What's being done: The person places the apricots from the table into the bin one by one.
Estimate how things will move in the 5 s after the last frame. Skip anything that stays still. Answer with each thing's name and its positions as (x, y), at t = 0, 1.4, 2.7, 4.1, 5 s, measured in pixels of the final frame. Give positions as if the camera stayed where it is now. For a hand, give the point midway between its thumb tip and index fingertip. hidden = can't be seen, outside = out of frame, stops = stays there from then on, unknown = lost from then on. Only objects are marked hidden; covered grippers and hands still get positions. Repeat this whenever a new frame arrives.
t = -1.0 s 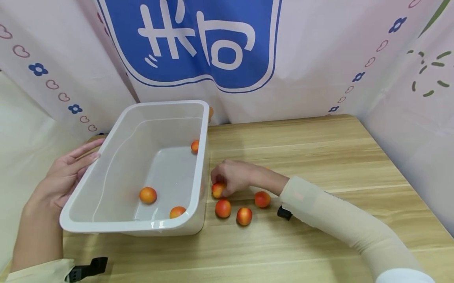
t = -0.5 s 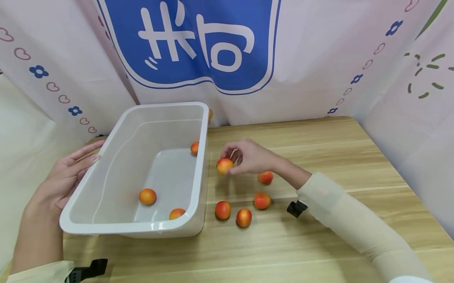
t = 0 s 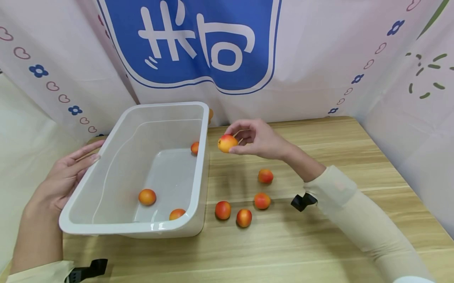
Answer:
orange-red apricot: (228, 143) (185, 136) (170, 189) stops
right hand: (222, 145) (178, 137) (168, 142) (227, 151) (252, 162)

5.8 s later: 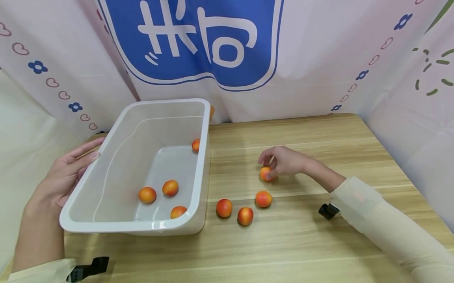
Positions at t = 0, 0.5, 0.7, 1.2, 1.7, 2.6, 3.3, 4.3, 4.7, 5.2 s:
orange-red apricot: (267, 174) (266, 174) (264, 173) (259, 165) (255, 163) (244, 152) (229, 148) (196, 141) (190, 140) (182, 137)
right hand: (257, 172) (257, 177) (256, 174) (251, 167) (246, 165) (235, 153) (220, 148) (186, 140) (179, 140) (171, 138)

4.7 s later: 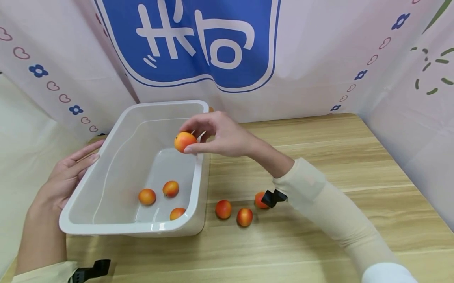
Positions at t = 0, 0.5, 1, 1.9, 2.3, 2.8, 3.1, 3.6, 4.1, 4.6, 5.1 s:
orange-red apricot: (185, 142) (177, 139) (174, 200) stops
right hand: (177, 142) (169, 139) (169, 138) (188, 134) (202, 145) (211, 172) (215, 185) (218, 203) (216, 209) (216, 211) (215, 206)

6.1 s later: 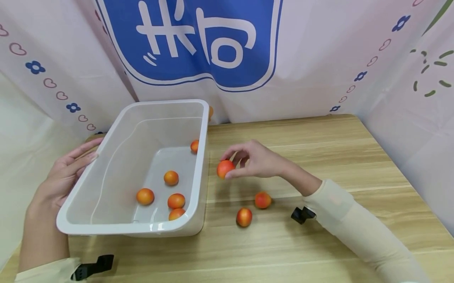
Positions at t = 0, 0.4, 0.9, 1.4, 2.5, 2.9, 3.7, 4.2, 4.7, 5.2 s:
orange-red apricot: (226, 169) (226, 155) (221, 142) (210, 134) (182, 138) (175, 140) (183, 168) stops
right hand: (218, 171) (219, 156) (215, 143) (204, 134) (176, 138) (169, 139) (165, 136) (170, 139) (190, 137) (208, 145)

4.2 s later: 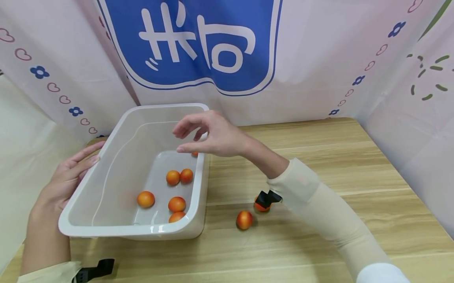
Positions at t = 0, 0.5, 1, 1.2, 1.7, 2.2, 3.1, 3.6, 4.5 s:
orange-red apricot: (244, 220) (244, 220) (244, 220) (244, 220) (244, 220) (244, 220) (244, 220) (241, 216) (235, 197)
right hand: (171, 141) (191, 140) (209, 148) (213, 155) (216, 177) (220, 192) (230, 217) (232, 218) (227, 197)

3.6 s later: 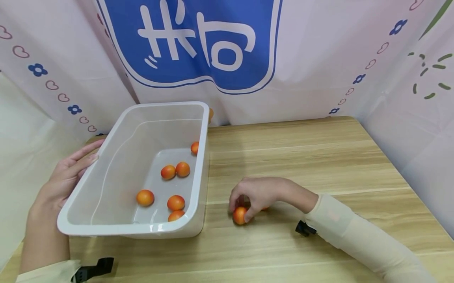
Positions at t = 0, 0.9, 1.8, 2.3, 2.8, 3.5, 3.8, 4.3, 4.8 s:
orange-red apricot: (240, 215) (234, 196) (235, 171) (237, 162) (235, 156) (216, 143) (210, 142) (194, 144) (185, 147)
right hand: (232, 217) (227, 196) (229, 172) (231, 163) (229, 155) (212, 142) (205, 141) (190, 143) (181, 145)

